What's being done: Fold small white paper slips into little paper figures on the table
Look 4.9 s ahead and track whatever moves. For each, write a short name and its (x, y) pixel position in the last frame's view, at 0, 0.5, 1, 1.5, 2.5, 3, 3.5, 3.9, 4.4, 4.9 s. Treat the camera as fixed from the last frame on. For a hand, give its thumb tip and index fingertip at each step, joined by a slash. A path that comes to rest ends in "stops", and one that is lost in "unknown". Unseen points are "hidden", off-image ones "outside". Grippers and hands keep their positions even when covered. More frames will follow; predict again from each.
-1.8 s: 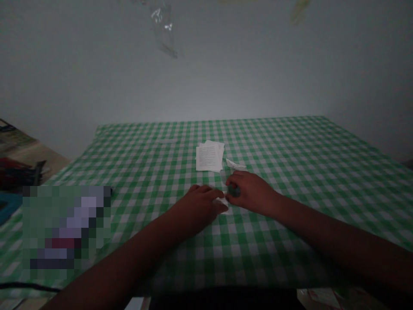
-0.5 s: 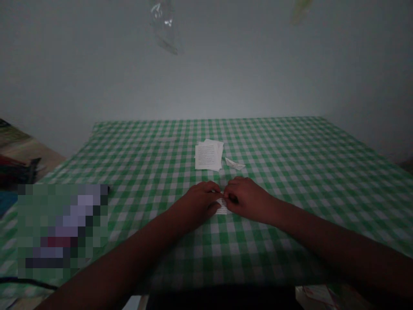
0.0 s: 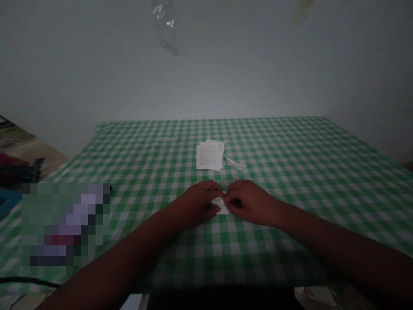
right hand: (229, 204)/(230, 208) (229, 210)/(234, 217) (230, 205)/(230, 211) (227, 202)/(228, 206) (230, 215)/(231, 220) (227, 192)/(228, 197) (226, 197)/(229, 201) (228, 210)/(229, 211) (226, 192)/(228, 197) (225, 203)/(227, 208)

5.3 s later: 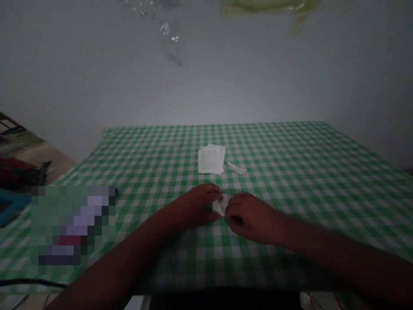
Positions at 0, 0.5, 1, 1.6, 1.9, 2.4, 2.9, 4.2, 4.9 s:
small white paper slip with writing: (221, 205) (220, 206) (222, 203) (225, 199) (226, 200) (225, 193) (223, 196) (221, 194) (220, 193)
left hand: (217, 218)/(226, 201) (219, 216)/(225, 209) (223, 209)/(223, 203) (224, 205)/(223, 204) (224, 207)/(226, 203) (220, 205)/(223, 202) (217, 207)/(222, 206) (217, 202)/(219, 199) (220, 204)/(218, 199)
right hand: (230, 221)/(232, 227) (227, 217)/(224, 216) (227, 211)/(230, 212) (229, 202)/(224, 191) (233, 200)/(225, 197) (233, 201)/(224, 197) (232, 206)/(227, 207) (231, 200)/(226, 199) (229, 212)/(221, 198)

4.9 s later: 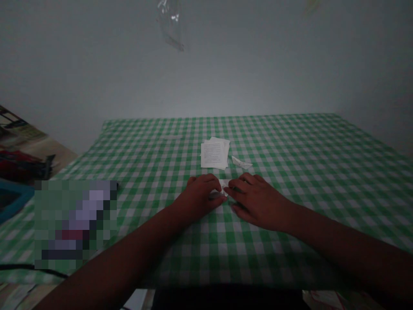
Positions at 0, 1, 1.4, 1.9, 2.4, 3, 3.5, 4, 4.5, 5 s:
left hand: (224, 199)/(222, 194) (223, 195)/(222, 195) (224, 198)/(221, 193) (223, 196)/(221, 192) (223, 198)/(227, 187) stops
right hand: (233, 207)/(225, 193) (233, 209)/(226, 190) (233, 209)/(226, 190) (233, 209)/(225, 190) (233, 209)/(225, 189) (237, 205)/(231, 200) (237, 204)/(232, 200) (238, 195)/(237, 193) (239, 189)/(239, 189) (233, 195)/(235, 194)

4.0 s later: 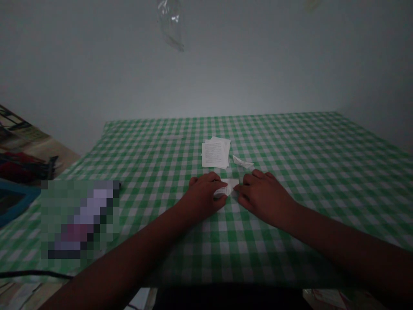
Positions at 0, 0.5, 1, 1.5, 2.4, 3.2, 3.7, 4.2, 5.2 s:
small white paper slip with writing: (227, 187) (229, 188) (227, 188) (228, 188) (229, 188) (228, 187) (228, 188) (227, 188) (231, 197)
left hand: (225, 198)/(229, 188) (228, 200)/(229, 188) (227, 200)/(229, 187) (227, 200)/(231, 190) (227, 201)/(231, 191) (227, 201)/(230, 191) (225, 201)/(229, 191) (223, 201)/(232, 196) (226, 206)/(233, 201)
right hand: (240, 194)/(238, 192) (240, 188)/(241, 188) (234, 194)/(236, 193) (236, 183)/(239, 186) (234, 191)/(237, 189) (237, 179)/(238, 181) (234, 193)/(236, 188) (238, 179)/(241, 178) (235, 185)/(235, 187)

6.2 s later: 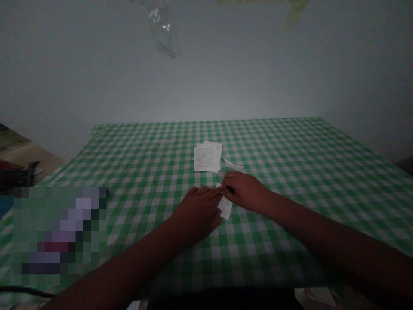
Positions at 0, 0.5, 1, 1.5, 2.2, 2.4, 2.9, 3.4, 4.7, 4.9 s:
left hand: (218, 211)/(226, 195) (217, 213)/(226, 196) (218, 215)/(227, 200) (218, 215)/(226, 203) (217, 216)/(227, 201) (217, 216)/(226, 201) (217, 216)/(227, 200) (218, 216)/(226, 202) (217, 218)/(227, 199) (222, 222)/(228, 200)
right hand: (225, 189)/(227, 192) (229, 200)/(230, 204) (232, 202)/(233, 205) (224, 187)/(226, 192) (229, 195)/(231, 199) (230, 198)/(231, 201) (234, 207)/(232, 208) (226, 188)/(227, 193) (232, 201)/(232, 207) (234, 204)/(236, 211)

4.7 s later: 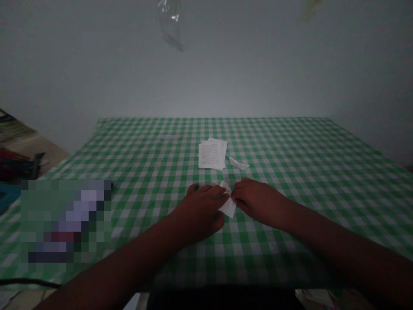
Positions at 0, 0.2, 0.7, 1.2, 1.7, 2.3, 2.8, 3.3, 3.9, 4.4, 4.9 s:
left hand: (221, 215)/(232, 197) (225, 219)/(232, 198) (210, 210)/(227, 206) (216, 211)/(221, 200) (215, 215)/(225, 198) (213, 213)/(217, 212) (220, 204)/(223, 204) (222, 202)/(224, 201) (222, 204)/(223, 202) (222, 209)/(223, 202) (222, 208)/(224, 201)
right hand: (236, 199)/(236, 205) (238, 203)/(240, 209) (239, 200)/(229, 202) (237, 211)/(229, 211) (239, 215)/(226, 214) (241, 214)/(225, 213) (239, 216)/(228, 217) (242, 213)/(227, 214) (240, 215)/(225, 214) (239, 209)/(227, 209) (241, 213)/(225, 213)

